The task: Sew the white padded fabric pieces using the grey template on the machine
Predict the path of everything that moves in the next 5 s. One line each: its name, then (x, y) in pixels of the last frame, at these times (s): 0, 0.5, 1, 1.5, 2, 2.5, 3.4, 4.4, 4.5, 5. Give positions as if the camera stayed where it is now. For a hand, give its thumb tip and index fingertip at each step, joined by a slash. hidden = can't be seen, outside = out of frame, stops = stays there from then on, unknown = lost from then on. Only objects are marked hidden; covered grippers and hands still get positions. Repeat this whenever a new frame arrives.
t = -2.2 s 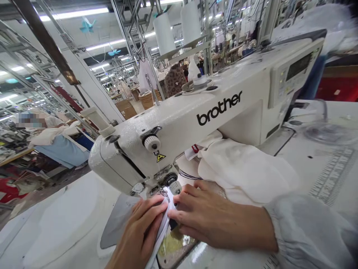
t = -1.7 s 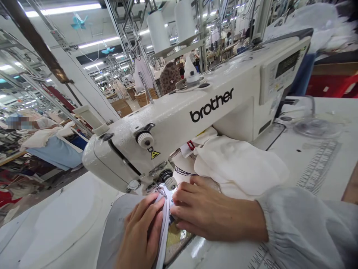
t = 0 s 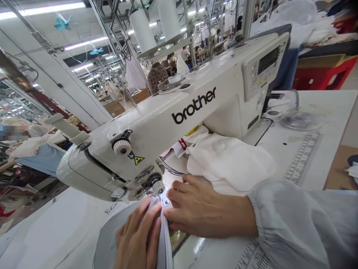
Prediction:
grey template: (128, 238) (129, 245) (134, 246) (136, 245) (136, 244) (136, 246) (135, 241) (130, 241) (129, 241) (126, 237)
white padded fabric piece: (134, 239) (135, 247) (139, 247) (139, 247) (139, 247) (139, 249) (137, 244) (133, 243) (132, 243) (129, 238)
left hand: (153, 223)/(159, 206) (155, 219)/(158, 205) (156, 221)/(158, 202) (158, 223)/(156, 200) (157, 213)/(154, 199) (158, 219)/(156, 201) (156, 217)/(154, 198) (160, 223)/(161, 210) (159, 221)/(159, 208) (154, 209)/(155, 200)
right hand: (170, 227)/(176, 216) (168, 221)/(178, 211) (172, 235)/(173, 219) (174, 236)/(174, 224) (174, 230)/(180, 221) (179, 238)/(184, 231) (174, 230)/(178, 221) (175, 230)/(181, 223) (176, 229)/(176, 221) (175, 226)/(171, 211)

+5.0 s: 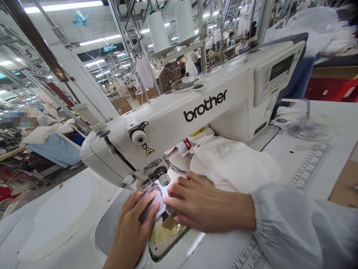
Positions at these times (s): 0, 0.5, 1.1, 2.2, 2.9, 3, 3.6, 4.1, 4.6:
grey template: (128, 224) (125, 226) (122, 232) (131, 235) (133, 235) (133, 235) (144, 236) (147, 235) (148, 234)
white padded fabric piece: (131, 226) (128, 227) (125, 234) (133, 237) (135, 236) (135, 236) (144, 237) (148, 237) (151, 235)
left hand: (155, 202)/(157, 194) (154, 206)/(162, 203) (151, 208)/(160, 198) (147, 208)/(157, 196) (148, 210)/(156, 195) (148, 210)/(156, 195) (151, 215)/(157, 196) (154, 215)/(156, 196) (156, 217)/(157, 196)
right hand: (174, 220)/(172, 206) (174, 220)/(172, 211) (174, 220)/(174, 209) (174, 219)/(175, 211) (174, 220)/(175, 212) (174, 220)/(176, 212) (171, 214)/(175, 212) (176, 226)/(173, 217) (178, 229)/(174, 224)

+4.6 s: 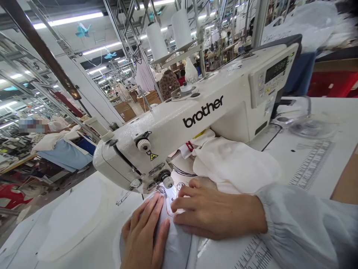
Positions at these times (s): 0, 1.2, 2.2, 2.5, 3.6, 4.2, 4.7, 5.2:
grey template: (155, 235) (160, 237) (155, 228) (153, 227) (147, 221) (148, 220) (147, 217) (145, 216)
white padded fabric piece: (158, 236) (164, 239) (158, 230) (157, 228) (151, 223) (150, 222) (149, 218) (147, 217)
left hand: (162, 219)/(162, 199) (163, 205)/(159, 194) (160, 201)/(157, 193) (159, 200)/(157, 192) (158, 197)/(158, 207) (159, 199)/(160, 196) (159, 197)/(159, 200) (160, 201)/(156, 193)
right hand: (183, 229)/(179, 225) (184, 207)/(185, 208) (181, 203)/(184, 204) (179, 205)/(183, 204) (172, 218)/(180, 207) (177, 222)/(182, 210) (174, 225)/(181, 211) (173, 223)/(181, 214)

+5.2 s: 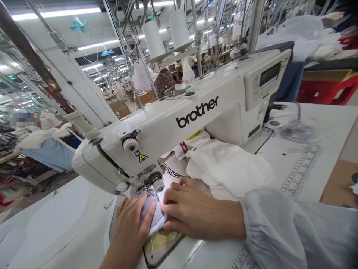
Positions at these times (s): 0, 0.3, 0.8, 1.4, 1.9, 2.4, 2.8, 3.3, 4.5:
grey template: (134, 220) (133, 218) (133, 216) (131, 217) (130, 219) (128, 216) (127, 212) (124, 222) (119, 234)
white padded fabric piece: (136, 222) (134, 220) (134, 218) (132, 219) (130, 221) (128, 219) (129, 214) (127, 223) (123, 235)
left hand: (151, 204)/(149, 195) (152, 201)/(151, 204) (151, 209)/(156, 204) (149, 209)/(155, 204) (149, 210)/(156, 205) (150, 209)/(156, 202) (147, 207)/(156, 202) (147, 210)/(155, 198) (150, 213)/(155, 203)
right hand: (164, 229)/(173, 218) (164, 232)/(171, 219) (163, 232)/(168, 218) (163, 230)/(165, 215) (163, 231)/(168, 215) (163, 229)/(167, 215) (164, 230)/(165, 214) (163, 230)/(167, 215) (163, 231)/(169, 216)

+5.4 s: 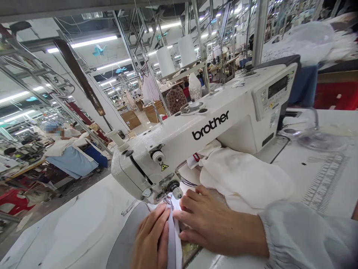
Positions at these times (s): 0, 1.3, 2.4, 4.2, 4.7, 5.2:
grey template: (141, 239) (151, 254) outside (64, 267) stops
white padded fabric piece: (145, 240) (154, 251) (153, 264) (153, 243) (151, 237) (147, 234)
left hand: (165, 226)/(170, 211) (168, 229)/(170, 210) (174, 236)/(170, 210) (178, 250)/(181, 231) (173, 239)/(175, 220) (166, 220)/(169, 207)
right hand: (180, 238)/(183, 223) (183, 236)/(189, 234) outside outside (184, 264)/outside (184, 264)/(187, 246)

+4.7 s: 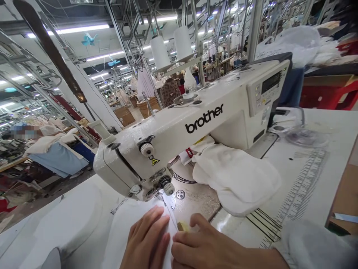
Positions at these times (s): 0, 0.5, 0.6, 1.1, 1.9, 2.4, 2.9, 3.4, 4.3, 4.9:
white padded fabric piece: (141, 235) (137, 232) (137, 232) (133, 230) (132, 239) (131, 243) (132, 241) (132, 239) (146, 243) (151, 242)
left hand: (164, 235)/(167, 216) (157, 217)/(161, 203) (157, 217)/(161, 203) (159, 230)/(167, 223) (160, 226)/(167, 214) (160, 231)/(169, 214) (160, 226)/(166, 210) (162, 228)/(166, 210) (159, 229)/(165, 212) (161, 232)/(164, 212)
right hand: (174, 260)/(183, 267) (174, 260)/(178, 242) (176, 258)/(177, 242) (173, 249)/(174, 239) (174, 236)/(177, 230) (174, 234)/(177, 227) (174, 224)/(175, 218) (173, 224)/(172, 214) (177, 232)/(182, 235) (186, 232)/(187, 239)

